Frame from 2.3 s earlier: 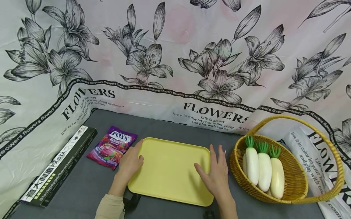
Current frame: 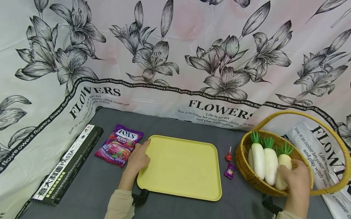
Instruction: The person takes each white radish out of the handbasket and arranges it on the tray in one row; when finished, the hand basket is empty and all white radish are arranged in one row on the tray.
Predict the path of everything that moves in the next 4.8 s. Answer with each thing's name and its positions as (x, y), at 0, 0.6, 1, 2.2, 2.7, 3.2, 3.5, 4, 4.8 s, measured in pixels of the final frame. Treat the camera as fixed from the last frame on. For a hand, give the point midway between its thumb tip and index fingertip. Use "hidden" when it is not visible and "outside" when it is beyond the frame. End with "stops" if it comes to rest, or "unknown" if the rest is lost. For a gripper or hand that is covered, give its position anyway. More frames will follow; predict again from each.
cream-white radish with green leaves: (284, 170) (276, 153) (240, 148) (191, 151) (181, 154) (171, 159) (167, 160) (162, 164) (159, 164)
right hand: (290, 163) (285, 148) (251, 141) (200, 142) (189, 144) (179, 148) (174, 149) (168, 152) (165, 153)

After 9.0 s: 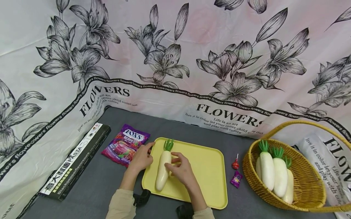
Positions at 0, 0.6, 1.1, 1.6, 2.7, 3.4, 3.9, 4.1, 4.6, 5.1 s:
right hand: (170, 158) (168, 159) (168, 158) (173, 155) (219, 141) (277, 146) (296, 158) (291, 166) (284, 169) (293, 165)

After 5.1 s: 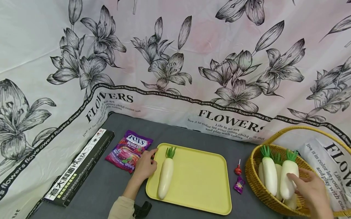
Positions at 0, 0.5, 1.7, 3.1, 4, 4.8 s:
white radish with green leaves: (289, 178) (279, 166) (231, 160) (183, 171) (176, 174) (173, 174)
right hand: (296, 169) (288, 157) (240, 151) (188, 161) (182, 165) (179, 164)

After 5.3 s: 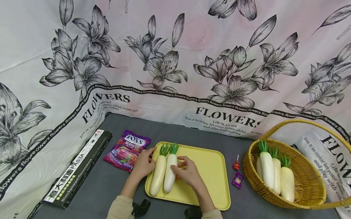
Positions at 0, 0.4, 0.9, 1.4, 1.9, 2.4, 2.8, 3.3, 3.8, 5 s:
white radish with green leaves: (268, 170) (268, 170) (268, 170) (268, 170) (268, 170) (268, 170) (268, 170) (268, 170) (270, 169) (250, 159)
right hand: (177, 162) (182, 160) (197, 152) (228, 142) (269, 145) (294, 158) (281, 164) (275, 161) (273, 159) (259, 151)

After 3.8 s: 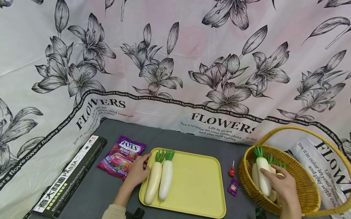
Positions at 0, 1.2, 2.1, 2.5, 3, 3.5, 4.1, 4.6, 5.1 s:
white radish with green leaves: (264, 175) (245, 164) (204, 165) (189, 170) (181, 175) (178, 179) stops
right hand: (268, 164) (254, 156) (212, 156) (196, 160) (187, 164) (183, 167) (183, 166) (197, 158) (235, 147)

